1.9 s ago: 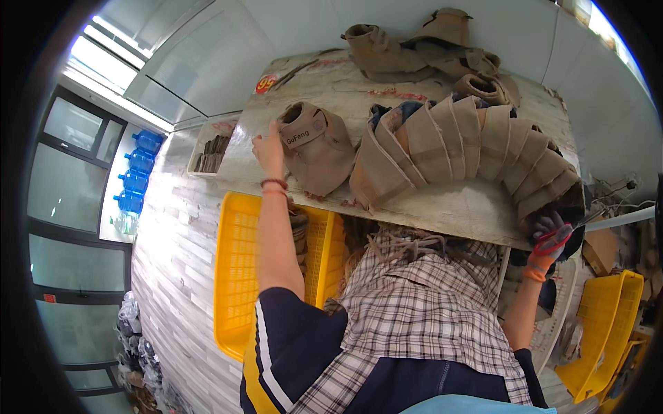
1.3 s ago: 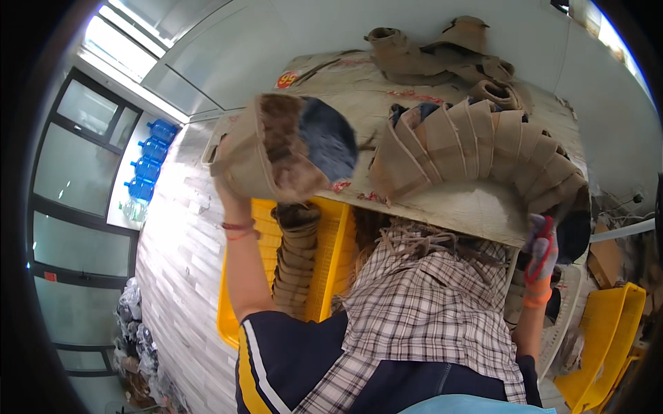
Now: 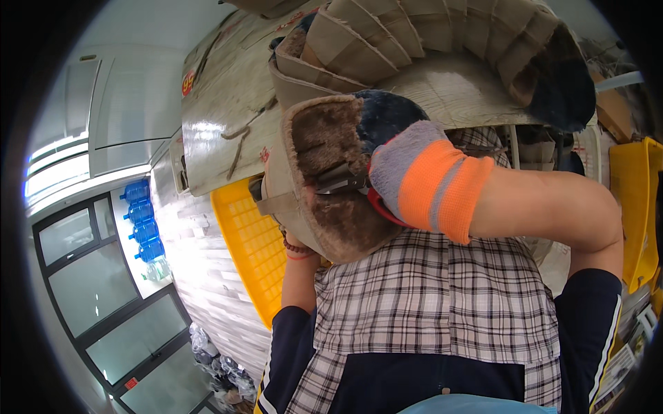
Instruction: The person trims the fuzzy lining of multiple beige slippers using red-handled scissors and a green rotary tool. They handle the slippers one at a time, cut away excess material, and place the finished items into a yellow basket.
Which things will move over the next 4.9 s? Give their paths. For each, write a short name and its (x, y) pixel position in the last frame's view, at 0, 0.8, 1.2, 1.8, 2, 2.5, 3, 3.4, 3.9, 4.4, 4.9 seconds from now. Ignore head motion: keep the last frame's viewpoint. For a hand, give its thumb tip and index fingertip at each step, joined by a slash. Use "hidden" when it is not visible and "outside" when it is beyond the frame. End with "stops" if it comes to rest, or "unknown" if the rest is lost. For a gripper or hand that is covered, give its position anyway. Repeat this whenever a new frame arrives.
red-handled scissors: (363, 183) (374, 187) (372, 189) (426, 97) (498, 122) (579, 88) (566, 51) (564, 45) (569, 125) (535, 81) (517, 89)
beige fur-lined slipper upper: (337, 174) (332, 175) (333, 175) (362, 166) (452, 141) (582, 109) (594, 93) (576, 67) (589, 139) (568, 110) (552, 102)
stack of nested beige slipper uppers: (404, 31) (404, 31) (404, 31) (404, 31) (404, 31) (412, 15) (394, 19) (359, 39) (363, 56) (337, 66) (339, 55)
left hand: (281, 179)/(289, 155) (278, 183)/(287, 157) (278, 183)/(287, 156) (289, 151)/(299, 124) (390, 109)/(396, 75) (288, 145)/(290, 140) (279, 109)/(275, 90) (236, 136)/(236, 112) (345, 20)/outside outside outside
right hand: (404, 199)/(409, 185) (411, 199)/(416, 169) (417, 201)/(416, 174) (407, 160)/(424, 112) (428, 175)/(442, 103) (552, 69)/(565, 70) (526, 42)/(536, 29) (533, 64)/(525, 31) (516, 123)/(527, 90) (489, 91)/(487, 66) (479, 94)/(482, 68)

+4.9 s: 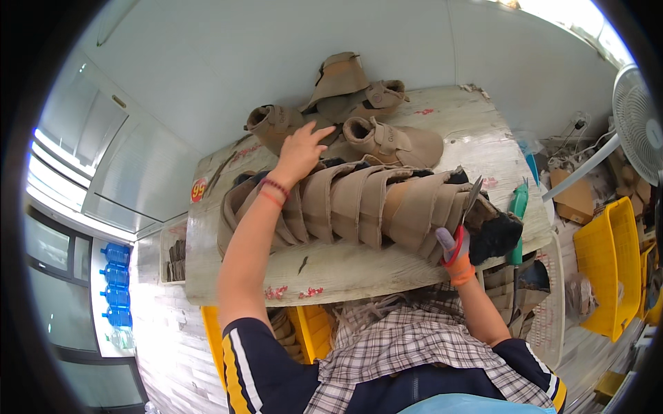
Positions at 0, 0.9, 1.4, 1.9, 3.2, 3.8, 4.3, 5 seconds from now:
red-handled scissors: (463, 223) (491, 272) (380, 302) (363, 305) (394, 321) (505, 214) (510, 213) (530, 285)
beige fur-lined slipper upper: (396, 143) (302, 208) (344, 282) (350, 283) (430, 305) (513, 250) (513, 226) (520, 257)
beige fur-lined slipper upper: (273, 124) (273, 124) (273, 124) (273, 124) (273, 124) (273, 124) (273, 124) (226, 144)
stack of nested beige slipper uppers: (347, 205) (367, 220) (367, 220) (367, 220) (367, 220) (380, 214) (352, 219) (362, 272)
left hand: (330, 151)/(332, 140) (250, 247)/(263, 229) (304, 324)/(313, 311) (306, 326)/(316, 314) (352, 321)/(366, 309) (405, 181)/(404, 170) (381, 173)/(383, 156) (204, 136)/(201, 135)
right hand: (436, 232)/(440, 212) (476, 291)/(491, 268) (403, 304)/(401, 289) (391, 301)/(384, 293) (398, 340)/(403, 318) (476, 223)/(488, 207) (500, 218)/(493, 213) (529, 290)/(514, 267)

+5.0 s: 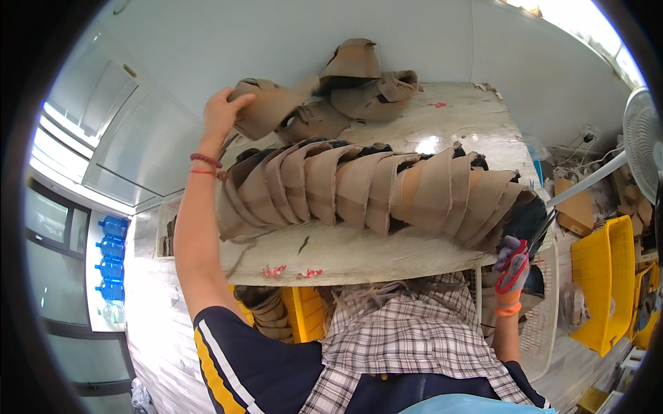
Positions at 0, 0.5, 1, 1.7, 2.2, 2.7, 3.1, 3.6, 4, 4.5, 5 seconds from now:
red-handled scissors: (523, 254) (454, 268) (400, 285) (395, 282) (396, 282) (412, 287) (396, 304) (391, 304) (440, 298) (542, 273) (516, 207)
beige fur-lined slipper upper: (264, 108) (348, 248) (377, 305) (379, 308) (382, 308) (376, 304) (371, 304) (373, 304) (387, 292) (524, 275) (515, 213)
stack of nested beige slipper uppers: (357, 188) (357, 188) (357, 188) (357, 188) (357, 188) (357, 188) (357, 188) (357, 188) (357, 188) (357, 188) (358, 203)
left hand: (248, 96)/(243, 97) (283, 242)/(292, 241) (335, 294)/(342, 295) (336, 293)/(345, 296) (338, 293)/(347, 296) (329, 290)/(337, 292) (322, 291)/(331, 298) (325, 292)/(339, 292) (331, 281)/(337, 285) (423, 174)/(413, 156) (410, 150)/(405, 150)
right hand: (522, 255)/(508, 239) (459, 281)/(469, 261) (415, 290)/(418, 275) (412, 284)/(414, 274) (412, 280)/(412, 267) (424, 292)/(429, 276) (410, 308)/(417, 297) (407, 304)/(411, 298) (422, 321)/(435, 297) (509, 257)/(526, 250) (510, 198)/(513, 189)

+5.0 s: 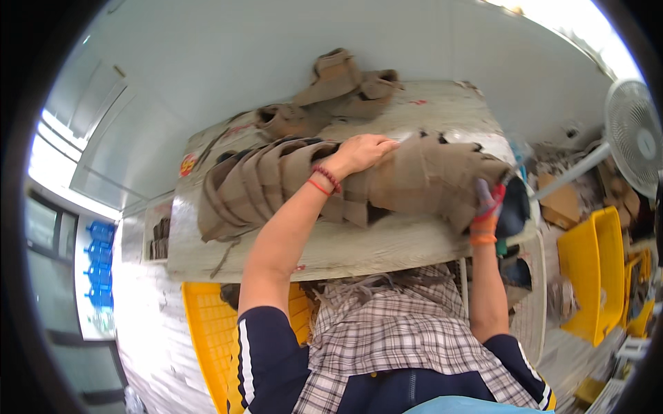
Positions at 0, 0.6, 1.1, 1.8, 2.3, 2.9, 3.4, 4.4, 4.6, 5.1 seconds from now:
red-handled scissors: (497, 195) (532, 243) (439, 263) (381, 303) (383, 308) (378, 307) (386, 289) (399, 326) (523, 225) (544, 201)
beige fur-lined slipper upper: (495, 197) (516, 205) stops
beige fur-lined slipper upper: (288, 121) (259, 104) (350, 253) (364, 306) (364, 310) (366, 310) (369, 306) (370, 306) (379, 301) (352, 280)
stack of nested beige slipper uppers: (347, 186) (368, 191) stops
left hand: (395, 139)/(391, 140) (233, 85)/(232, 82) (270, 243)/(285, 244) (311, 291)/(323, 289) (314, 293)/(328, 288) (315, 294)/(330, 287) (314, 287)/(327, 286) (317, 285)/(329, 287) (315, 283)/(328, 285) (292, 277)/(299, 285)
right hand: (491, 186)/(494, 178) (527, 241)/(516, 231) (447, 278)/(452, 257) (394, 307)/(402, 299) (398, 312)/(403, 298) (401, 307)/(403, 301) (401, 292)/(407, 279) (403, 338)/(420, 315) (521, 233)/(513, 235) (535, 220)/(540, 211)

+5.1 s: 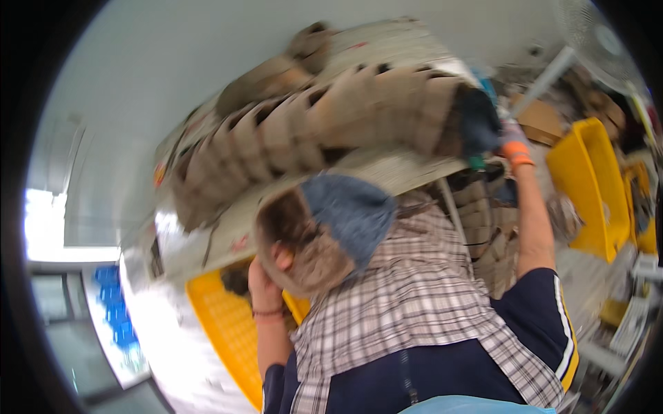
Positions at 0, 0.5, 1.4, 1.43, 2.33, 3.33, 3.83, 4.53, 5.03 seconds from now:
red-handled scissors: (501, 116) (507, 133) stops
beige fur-lined slipper upper: (323, 232) (377, 215) (468, 113) (468, 114) (491, 132) (485, 125) (487, 115) (487, 120) (487, 120)
stack of nested beige slipper uppers: (306, 129) (306, 129) (305, 135) (304, 136) (287, 142) (270, 149) (285, 128) (257, 144) (218, 199)
left hand: (265, 245)/(273, 250) (302, 220)/(312, 221) (320, 86)/(318, 90) (320, 85)/(318, 89) (349, 105)/(356, 96) (168, 221)/(171, 213) (185, 217)/(191, 202) (182, 235)/(187, 218) (166, 264)/(171, 239)
right hand: (496, 135)/(499, 126) (469, 181)/(463, 160) (440, 108)/(432, 101) (441, 110)/(431, 104) (464, 140)/(463, 120) (465, 127)/(460, 113) (453, 108)/(453, 104) (295, 147)/(306, 135) (264, 168)/(261, 155)

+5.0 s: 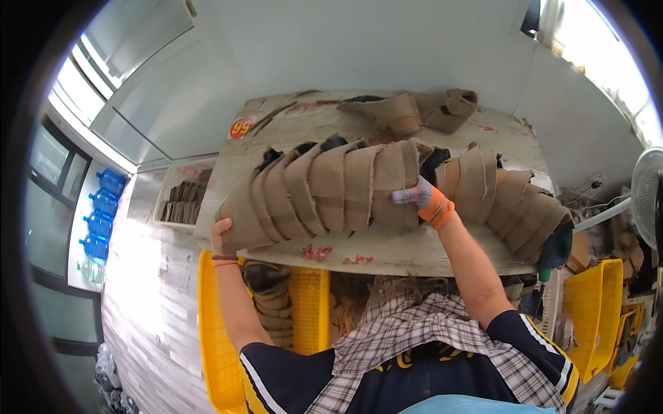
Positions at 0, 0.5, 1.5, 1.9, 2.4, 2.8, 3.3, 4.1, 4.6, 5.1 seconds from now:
beige fur-lined slipper upper: (549, 236) (549, 236) (549, 236) (549, 236) (552, 237) (547, 229) (539, 236) (516, 241) (516, 231) (497, 231)
stack of nested beige slipper uppers: (326, 191) (313, 208) (321, 199) (328, 196) (328, 196) (328, 196) (328, 196) (328, 196) (313, 200) (315, 202)
short stack of nested beige slipper uppers: (502, 202) (502, 202) (502, 202) (502, 202) (508, 201) (496, 205) (487, 232) (456, 213) (455, 209) (436, 215)
left hand: (229, 220)/(244, 197) (236, 239)/(259, 206) (222, 231)/(229, 226) (196, 229)/(194, 228) (446, 211)/(439, 195) (436, 201)/(439, 180) (445, 238)/(447, 209) (355, 133)/(347, 131) (374, 182)/(378, 154) (369, 181)/(376, 168)
right hand: (391, 192)/(386, 176) (383, 205)/(366, 190) (351, 208)/(357, 187) (384, 217)/(388, 197) (541, 209)/(538, 210) (526, 225)/(528, 209) (512, 238)/(509, 216) (490, 235)/(497, 217) (495, 225)/(500, 209) (467, 224)/(468, 207)

